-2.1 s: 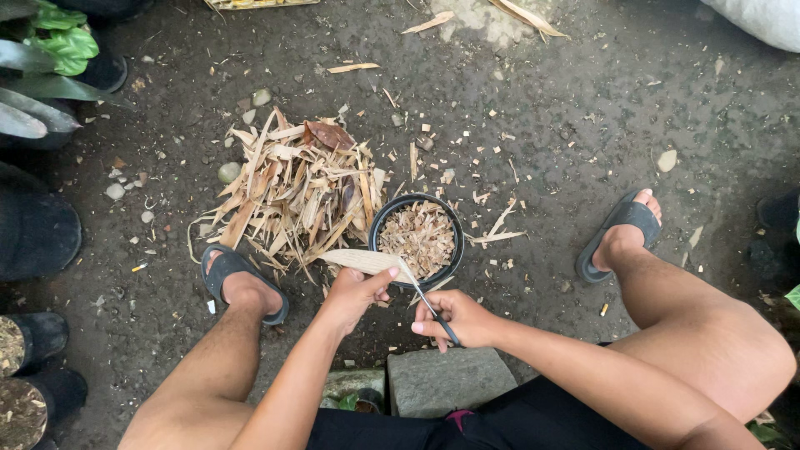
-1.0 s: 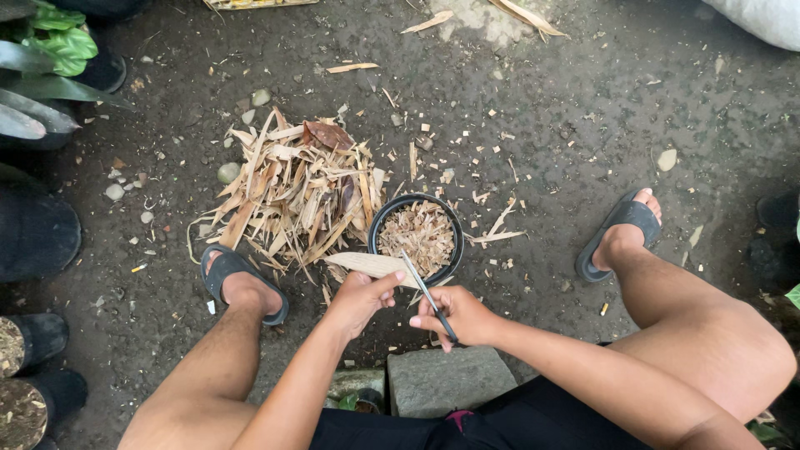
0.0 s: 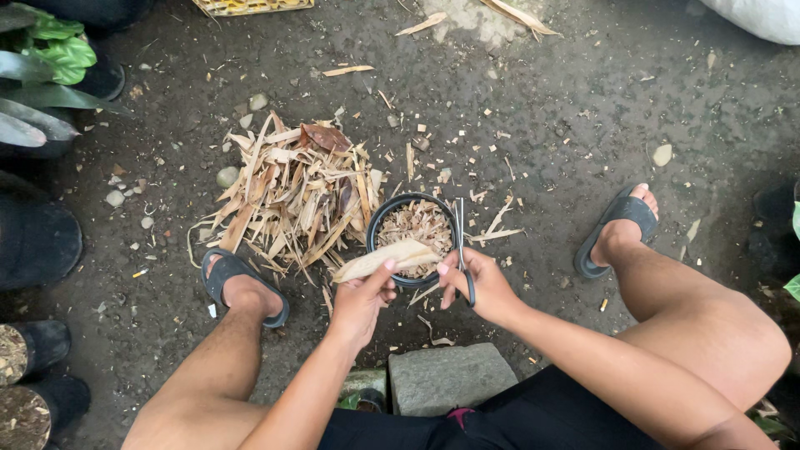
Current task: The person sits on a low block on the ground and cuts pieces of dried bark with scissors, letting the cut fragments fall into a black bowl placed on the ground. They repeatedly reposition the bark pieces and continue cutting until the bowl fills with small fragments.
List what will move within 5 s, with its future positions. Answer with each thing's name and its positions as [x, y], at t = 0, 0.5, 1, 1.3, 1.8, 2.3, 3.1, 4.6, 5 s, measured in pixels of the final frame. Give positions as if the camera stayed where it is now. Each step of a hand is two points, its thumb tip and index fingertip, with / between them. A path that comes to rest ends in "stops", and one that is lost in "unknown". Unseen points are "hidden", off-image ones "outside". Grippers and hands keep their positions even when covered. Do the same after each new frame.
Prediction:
black-handled scissors: [462, 255] [437, 280] [433, 281] [433, 283] [431, 287] stops
right hand: [442, 268]/[444, 272] [419, 304]/[432, 307] [418, 299]/[427, 308] [415, 305]/[432, 311] [414, 307]/[429, 314] [413, 307]/[429, 313] [414, 304]/[424, 311] stops

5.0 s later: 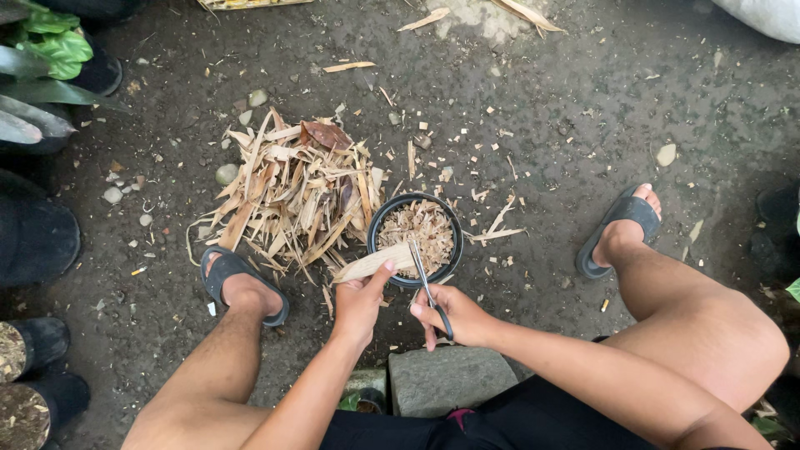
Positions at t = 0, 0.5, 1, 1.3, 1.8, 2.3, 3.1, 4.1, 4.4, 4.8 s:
black-handled scissors: [428, 291] [427, 290] [426, 303] [426, 306] [424, 297] [423, 302] [425, 307] [462, 257] stops
pale strip of dried bark: [374, 262] [373, 263] [380, 271] [381, 272] [377, 270] [376, 271] [379, 276] [418, 265] [413, 284] [413, 290]
left hand: [389, 265]/[391, 261] [388, 265]/[390, 261] [402, 271]/[403, 269] [402, 273]/[405, 270] [399, 270]/[402, 270] [400, 272]/[400, 263] [405, 276]/[406, 272] [385, 266]/[400, 269] [403, 297]/[404, 281] [394, 301]/[395, 292]
right hand: [413, 308]/[422, 315] [413, 311]/[423, 316] [407, 322]/[425, 324] [407, 325]/[426, 326] [409, 313]/[417, 319] [408, 317]/[417, 319] [406, 325]/[427, 325] [442, 270]/[443, 275] [440, 282]/[445, 286] [437, 279]/[442, 280]

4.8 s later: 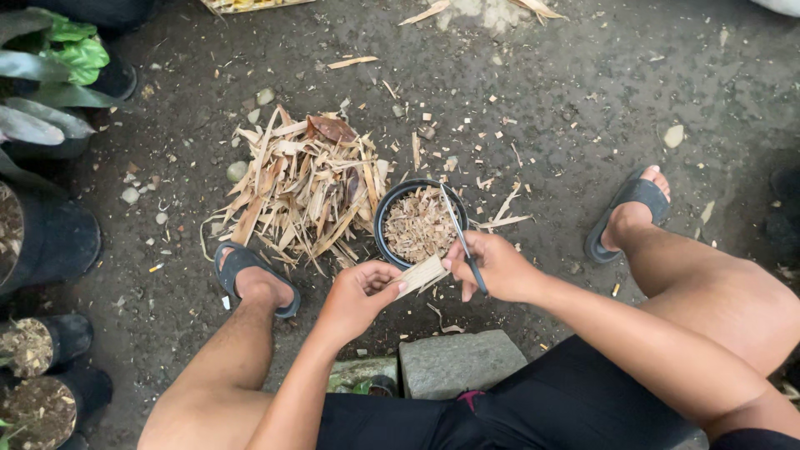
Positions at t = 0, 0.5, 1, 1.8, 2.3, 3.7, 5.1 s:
black-handled scissors: [462, 241] [476, 280] [454, 249] [438, 265] [437, 265] [440, 269] [441, 275]
pale strip of dried bark: [420, 275] [391, 254] [369, 237] [392, 253] [392, 253] [404, 260] [408, 262]
left hand: [402, 286]/[402, 278] [376, 268]/[376, 262] [357, 252]/[352, 239] [381, 265]/[380, 254] [381, 263]/[380, 254] [393, 268]/[394, 262] [398, 269]/[398, 265]
right hand: [444, 263]/[449, 265] [482, 332]/[474, 287] [458, 273]/[458, 253] [445, 289]/[441, 271] [444, 291]/[439, 276] [440, 289]/[443, 280] [436, 297]/[443, 284]

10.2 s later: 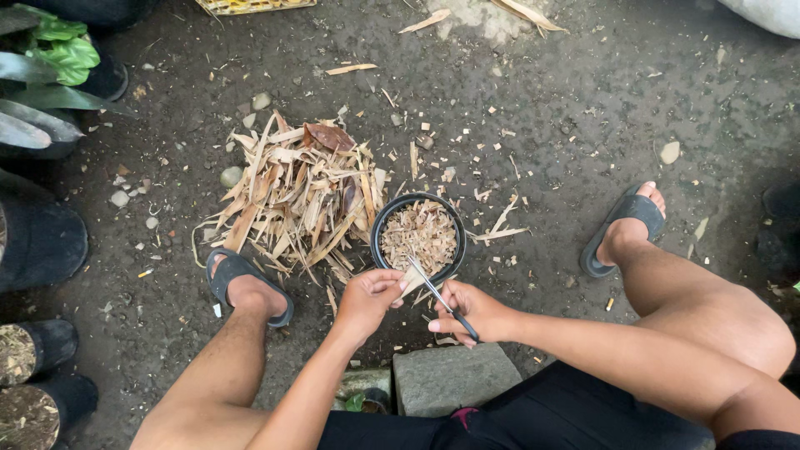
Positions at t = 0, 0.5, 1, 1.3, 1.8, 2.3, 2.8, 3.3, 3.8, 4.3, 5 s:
black-handled scissors: [441, 299] [439, 287] [441, 302] [441, 303] [439, 294] [449, 270] [453, 266] [453, 265] [450, 268] [450, 268] [447, 289]
pale strip of dried bark: [411, 279] [409, 275] [409, 276] [412, 280] [418, 290] [428, 299] [424, 293] [430, 286] [431, 286] [433, 287] [411, 269]
left hand: [405, 284]/[407, 279] [402, 277]/[402, 272] [402, 279]/[401, 274] [408, 282]/[408, 276] [412, 288]/[413, 283] [424, 297]/[426, 288] [431, 305]/[424, 282] [425, 300]/[425, 290] [425, 298]/[423, 292] [425, 297]/[422, 284] [400, 281]/[402, 280]
right hand: [431, 325]/[444, 309] [431, 307]/[442, 298] [430, 328]/[445, 309] [430, 327]/[443, 311] [431, 317]/[442, 305] [433, 293]/[442, 281] [436, 287]/[446, 275] [435, 280]/[446, 271] [432, 289]/[442, 272] [435, 290]/[447, 274] [432, 307]/[442, 307]

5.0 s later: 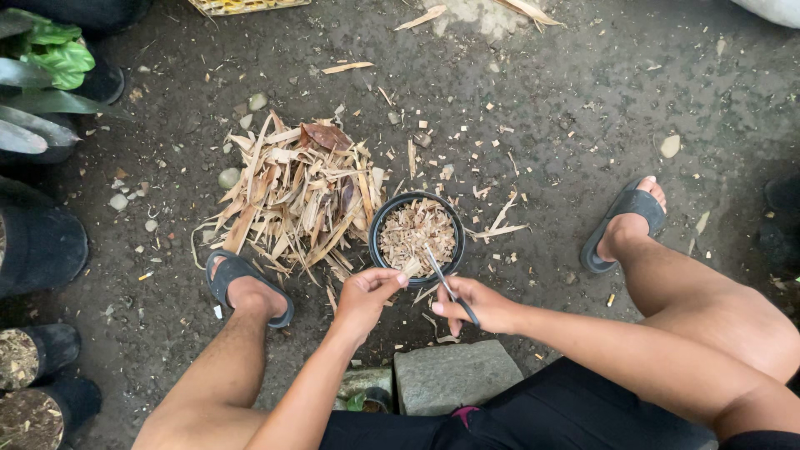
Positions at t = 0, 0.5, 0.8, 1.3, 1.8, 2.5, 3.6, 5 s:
pale strip of dried bark: [411, 267] [417, 281] [416, 276] [395, 258] [389, 251] [436, 286] [413, 259] [419, 281]
left hand: [400, 280]/[402, 279] [412, 288]/[414, 285] [410, 283]/[413, 281] [390, 266]/[393, 262] [385, 259]/[388, 256] [425, 292]/[429, 290] [407, 268]/[410, 266] [417, 283]/[421, 287]
right hand: [432, 306]/[442, 306] [435, 324]/[456, 317] [436, 324]/[458, 314] [442, 292]/[426, 274] [458, 304]/[424, 281] [458, 296]/[425, 278] [438, 313]/[433, 303] [431, 318]/[437, 318]

